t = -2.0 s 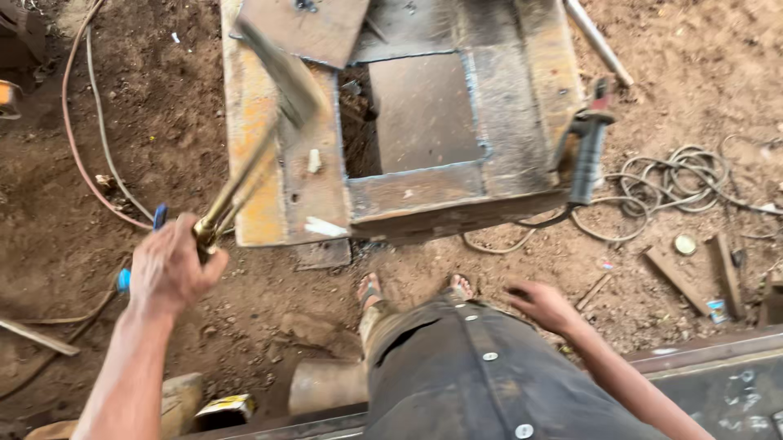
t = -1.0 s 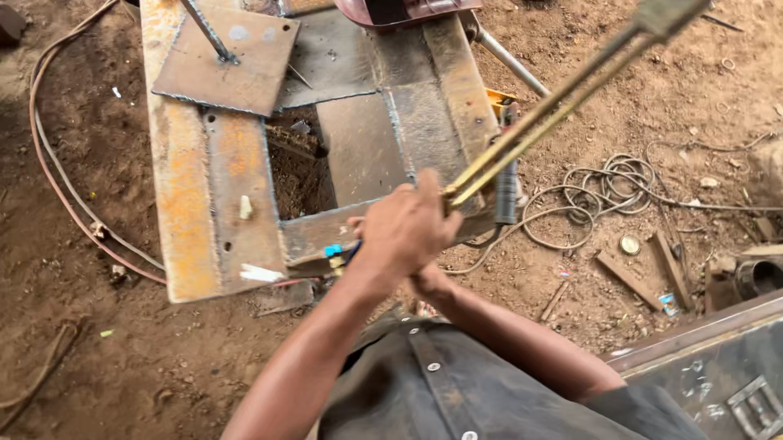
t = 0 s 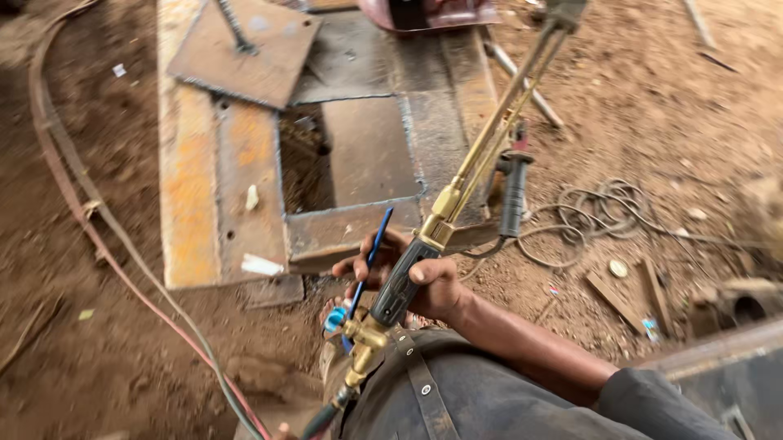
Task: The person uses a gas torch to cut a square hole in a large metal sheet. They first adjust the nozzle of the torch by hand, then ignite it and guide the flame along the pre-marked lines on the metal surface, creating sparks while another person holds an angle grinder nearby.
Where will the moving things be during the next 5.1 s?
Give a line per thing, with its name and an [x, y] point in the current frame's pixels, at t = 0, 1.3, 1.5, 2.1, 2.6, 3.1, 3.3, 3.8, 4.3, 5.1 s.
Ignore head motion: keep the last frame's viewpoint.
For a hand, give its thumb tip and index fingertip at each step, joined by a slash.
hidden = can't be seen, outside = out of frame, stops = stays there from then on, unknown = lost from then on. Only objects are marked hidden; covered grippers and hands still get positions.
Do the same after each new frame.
brass gas cutting torch: [447, 210] [359, 268] stops
left hand: [272, 396]/[284, 419] [433, 31]/[450, 47] [454, 37]/[458, 64] [425, 62]/[437, 63] [420, 58]/[431, 67] [419, 83]/[427, 90] [407, 66]/[423, 75] [418, 58]/[430, 69] [383, 106]/[399, 99] [397, 80]/[414, 100]
right hand: [415, 274]/[367, 248] [318, 354]/[283, 289] [313, 347]/[284, 286] [318, 350]/[293, 307] [319, 353]/[297, 322] [321, 350]/[304, 329] [319, 352]/[301, 328] [318, 354]/[308, 340] [319, 346]/[289, 291] [320, 351]/[293, 302]

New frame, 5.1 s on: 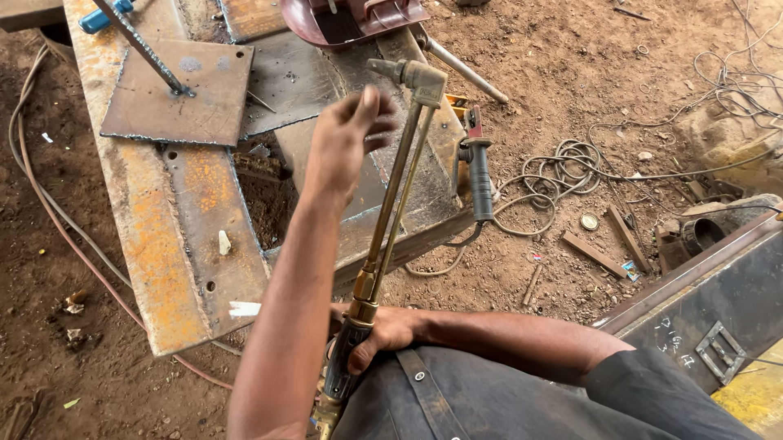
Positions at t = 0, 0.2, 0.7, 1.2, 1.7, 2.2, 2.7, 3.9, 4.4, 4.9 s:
brass gas cutting torch: [367, 281] [366, 281] [371, 286] [372, 285] [371, 288] [372, 278] [379, 292] [393, 214] [393, 195] [382, 195]
left hand: [371, 95]/[390, 110] [389, 71]/[400, 69] [414, 96]/[419, 99] [401, 94]/[416, 97] [396, 105]/[401, 105] [402, 105]/[407, 109] [329, 73]/[345, 74] [323, 319]/[338, 333] [337, 306]/[342, 289] [287, 264]/[296, 247]
right hand: [357, 373]/[316, 333] [355, 375]/[338, 362] [356, 378]/[336, 363] [357, 377]/[337, 361] [354, 382]/[334, 368] [358, 371]/[344, 361] [373, 385]/[347, 366] [368, 257]/[323, 254] [384, 217]/[329, 217] [380, 233]/[334, 233]

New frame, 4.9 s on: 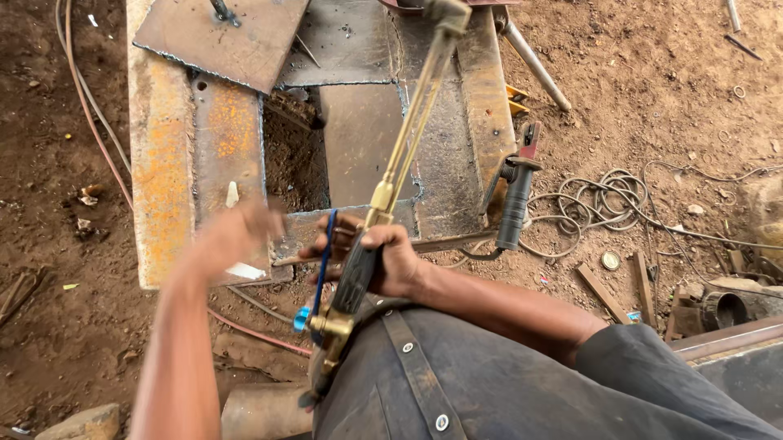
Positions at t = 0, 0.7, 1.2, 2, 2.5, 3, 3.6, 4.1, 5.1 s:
brass gas cutting torch: [383, 199] [372, 219] [371, 215] [373, 219] [374, 220] [372, 221] [369, 224] [374, 219] [352, 202]
left hand: [271, 237]/[286, 220] outside/[357, 9] [361, 6]/[362, 36] [378, 29]/[381, 33] [373, 36]/[378, 37] [367, 29]/[379, 13] [366, 33]/[383, 4] [363, 41]/[378, 24] [305, 310]/[315, 311]
right hand: [368, 243]/[322, 225] [354, 268]/[335, 261] [350, 263]/[340, 259] [348, 264]/[344, 260] [349, 264]/[347, 261] [349, 268]/[347, 264] [353, 275]/[321, 260] [363, 270]/[330, 252] [331, 225]/[318, 235]

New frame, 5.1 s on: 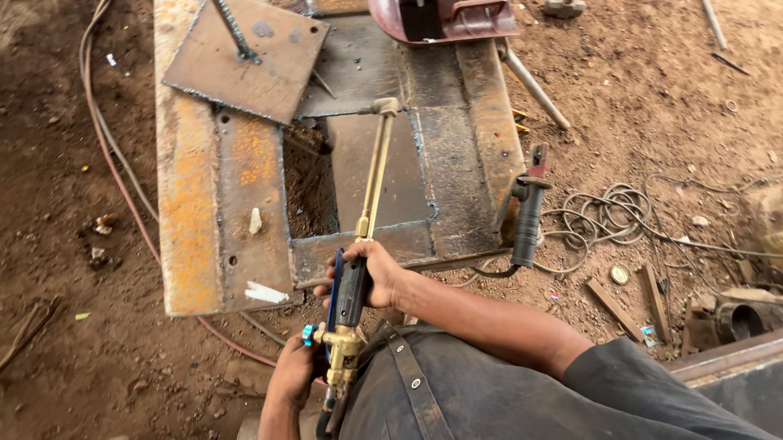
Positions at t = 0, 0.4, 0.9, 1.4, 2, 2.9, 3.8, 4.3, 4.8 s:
brass gas cutting torch: [365, 230] [375, 270] [419, 306] [417, 256] [438, 236] [429, 227] stops
left hand: [321, 338]/[331, 337] [331, 367]/[345, 370] [360, 411]/[369, 404] [371, 363]/[382, 353] [321, 295]/[328, 295] [348, 282]/[371, 291] [378, 311]/[399, 334] [381, 307]/[407, 322] [380, 303]/[406, 326]
right hand: [347, 254]/[335, 263] [353, 306]/[336, 309] [395, 342]/[382, 346] [410, 295]/[370, 297] [416, 265]/[379, 246] [403, 250]/[380, 240] [452, 237]/[395, 252] stops

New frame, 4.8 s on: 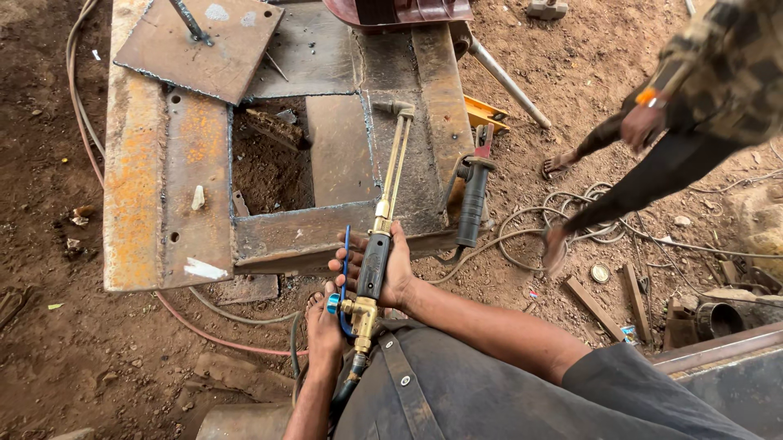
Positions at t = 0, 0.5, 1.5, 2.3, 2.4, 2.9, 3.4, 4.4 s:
brass gas cutting torch: [384, 214] [386, 214] [373, 196] [384, 205] [385, 200] [353, 196] [353, 214] [348, 222]
black and red welding electrode holder: [476, 185] [476, 185] [476, 185] [476, 185] [476, 185] [476, 185] [538, 178] [566, 153]
left hand: [328, 284]/[356, 308] [329, 285]/[350, 307] [296, 270]/[322, 274] [285, 245]/[283, 244] [346, 261]/[328, 235] [318, 257]/[305, 226] [310, 269]/[298, 240] [298, 265]/[293, 236]
right hand: [404, 223]/[341, 236] [407, 224]/[343, 235] [390, 208]/[325, 205] [376, 209]/[332, 225] [373, 208]/[330, 226] [439, 191]/[454, 197] [525, 206]/[543, 204] [555, 196]/[574, 195]

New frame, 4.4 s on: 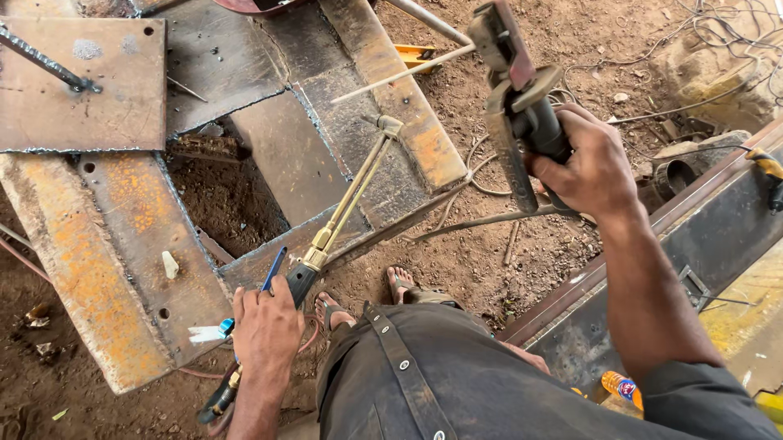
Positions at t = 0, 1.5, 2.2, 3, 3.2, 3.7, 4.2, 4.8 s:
brass gas cutting torch: [323, 241] [324, 238] [319, 232] [317, 222] [319, 214] [316, 215] [305, 216] [323, 221]
black and red welding electrode holder: [532, 110] [505, 105] [582, 121] [447, 136] [443, 137] stops
left hand: [291, 305]/[273, 279] [287, 301]/[272, 279] [284, 296]/[273, 283] [296, 293]/[276, 275] [302, 286]/[280, 268] [304, 288]/[281, 274] [304, 282]/[292, 277] [339, 311]/[305, 281]
right hand: [531, 156]/[547, 147] [509, 153]/[528, 141] [573, 126]/[557, 130] [437, 160]/[463, 158] [434, 163]/[462, 159] [327, 235]/[309, 265] [321, 227]/[277, 262] [338, 235]/[298, 274]

